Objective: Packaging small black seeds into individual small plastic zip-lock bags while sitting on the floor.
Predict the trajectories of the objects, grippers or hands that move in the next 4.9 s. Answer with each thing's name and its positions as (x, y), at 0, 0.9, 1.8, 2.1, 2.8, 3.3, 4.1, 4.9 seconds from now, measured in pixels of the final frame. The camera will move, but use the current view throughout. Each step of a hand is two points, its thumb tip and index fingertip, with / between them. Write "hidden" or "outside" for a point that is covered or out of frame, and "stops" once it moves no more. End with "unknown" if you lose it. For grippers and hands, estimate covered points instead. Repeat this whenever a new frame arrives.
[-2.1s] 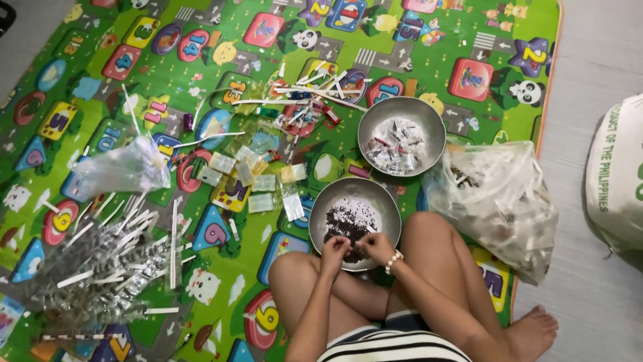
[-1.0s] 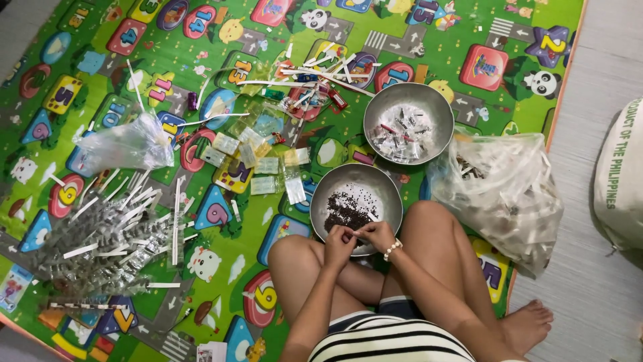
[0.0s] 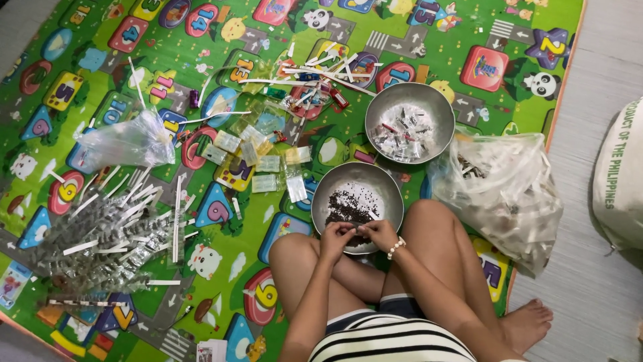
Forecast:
left hand: (357, 231)/(354, 225) (352, 229)/(350, 226) (345, 229)/(355, 223) (347, 231)/(353, 219) (352, 241)/(347, 218) (353, 240)/(352, 242) (340, 222)/(338, 220) (347, 217)/(349, 215)
right hand: (360, 228)/(359, 229) (356, 232)/(355, 232) (356, 219)/(350, 225) (358, 234)/(354, 207) (358, 228)/(362, 213) (356, 229)/(359, 215) (354, 233)/(354, 219) (348, 234)/(351, 217)

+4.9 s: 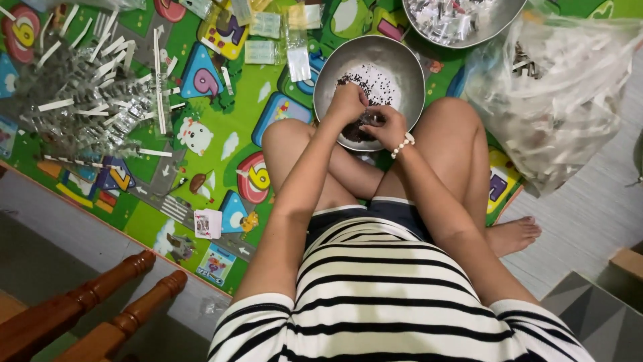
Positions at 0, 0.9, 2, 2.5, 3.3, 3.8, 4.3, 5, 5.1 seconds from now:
small clear plastic zip-lock bag: (370, 120) (374, 119) (363, 131) (360, 135) (356, 130) (358, 116) (364, 111) (367, 128) (367, 133)
left hand: (364, 108)/(367, 106) (349, 107)/(349, 107) (360, 126)/(354, 122) (364, 128)/(360, 129) (366, 120)/(364, 117) (363, 104)/(359, 101) (363, 96)/(360, 97) (358, 121)/(358, 122) (365, 130)/(365, 129)
right hand: (362, 129)/(369, 108) (364, 127)/(374, 109) (358, 140)/(360, 124) (358, 139)/(357, 128) (361, 131)/(356, 128) (355, 125)/(351, 124) (371, 116)/(368, 115) (373, 132)/(373, 134) (375, 135)/(373, 136)

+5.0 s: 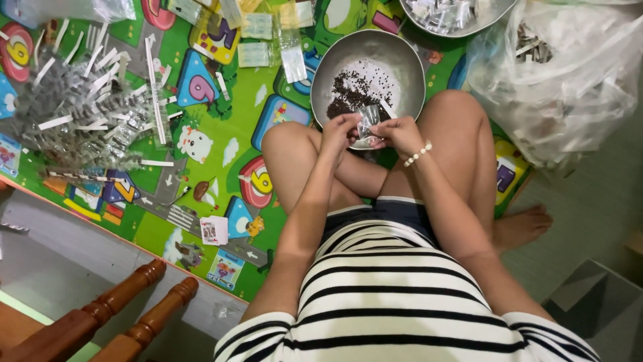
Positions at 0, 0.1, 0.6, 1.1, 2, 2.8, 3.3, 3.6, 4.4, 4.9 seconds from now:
small clear plastic zip-lock bag: (368, 123) (369, 128) (366, 130) (370, 120) (365, 143) (368, 162) (369, 170) stops
left hand: (358, 117)/(358, 117) (366, 125)/(366, 123) (372, 128)/(369, 131) (367, 117)/(362, 120) (363, 131)/(361, 129) (367, 153)/(365, 150) (365, 157)/(361, 153) (366, 159)/(363, 155) (366, 164)/(364, 161) (366, 167)/(364, 163)
right hand: (375, 127)/(375, 129) (377, 130)/(375, 130) (375, 134)/(373, 136) (377, 129)/(374, 129) (374, 142)/(375, 134) (378, 163)/(377, 159) (380, 172)/(377, 168) (377, 173)/(376, 168) (377, 175)/(376, 171) (373, 179)/(373, 169)

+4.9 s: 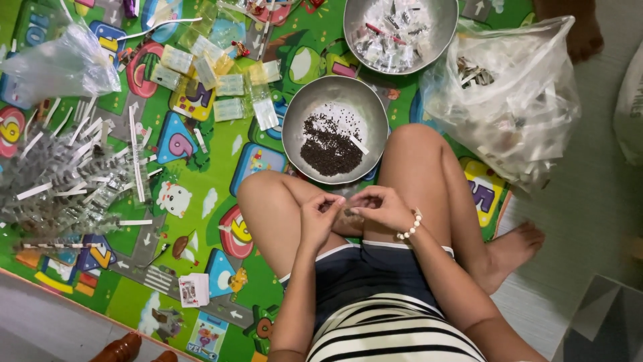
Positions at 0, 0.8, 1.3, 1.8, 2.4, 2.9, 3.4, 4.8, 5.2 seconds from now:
small clear plastic zip-lock bag: (349, 206) (345, 218) (352, 218) (344, 227) (345, 228) (342, 229) (348, 225) (347, 229) (350, 208)
left hand: (347, 203)/(345, 200) (343, 209)/(341, 209) (356, 217)/(352, 213) (348, 218)/(345, 217) (351, 219)/(348, 217) (345, 216)/(344, 216) stops
right hand: (355, 214)/(353, 204) (346, 227)/(348, 226) (345, 230)/(350, 231) (335, 237)/(338, 240) (338, 244)/(337, 243) (344, 241)/(344, 245) (350, 234)/(349, 239) (345, 240)/(341, 242) (352, 219)/(355, 223)

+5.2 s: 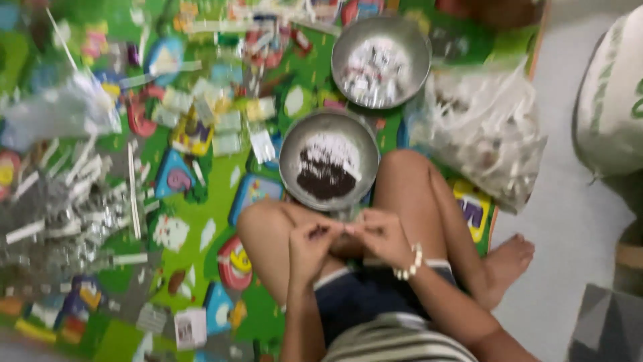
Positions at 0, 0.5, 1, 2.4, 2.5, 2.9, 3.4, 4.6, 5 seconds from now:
left hand: (346, 229)/(341, 229) (335, 229)/(337, 227) (339, 223)/(338, 219) (335, 217)/(337, 216) (335, 217)/(336, 217) (336, 223)/(337, 223) (329, 222)/(331, 221) (331, 214)/(330, 207) (344, 224)/(342, 225)
right hand: (348, 232)/(352, 237) (371, 208)/(353, 211) (355, 222)/(354, 219) (344, 221)/(343, 216) (343, 221)/(343, 217) (352, 223)/(345, 212) (377, 201)/(375, 201) (369, 216)/(370, 218) (357, 229)/(353, 219)

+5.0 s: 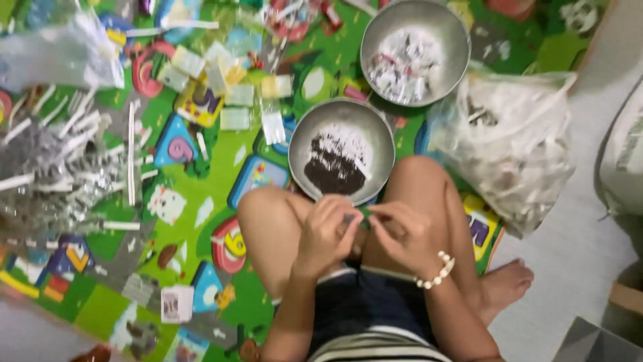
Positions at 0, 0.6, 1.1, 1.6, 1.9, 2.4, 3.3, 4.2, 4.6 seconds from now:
small clear plastic zip-lock bag: (362, 214) (340, 198) (309, 176) (356, 184) (355, 196) (415, 112) hidden hidden hidden
left hand: (361, 215)/(358, 215) (341, 188)/(339, 193) (296, 171)/(299, 176) (355, 184)/(357, 184) (347, 195)/(347, 195) (283, 178)/(282, 175) (268, 151)/(268, 152) (362, 179)/(360, 177) (355, 170)/(352, 167)
right hand: (371, 220)/(370, 210) (350, 197)/(347, 196) (369, 177)/(371, 174) (364, 189)/(362, 189) (363, 198)/(363, 199) (417, 112)/(421, 108) (384, 141)/(380, 136) (359, 167)/(355, 167) (357, 163)/(356, 166)

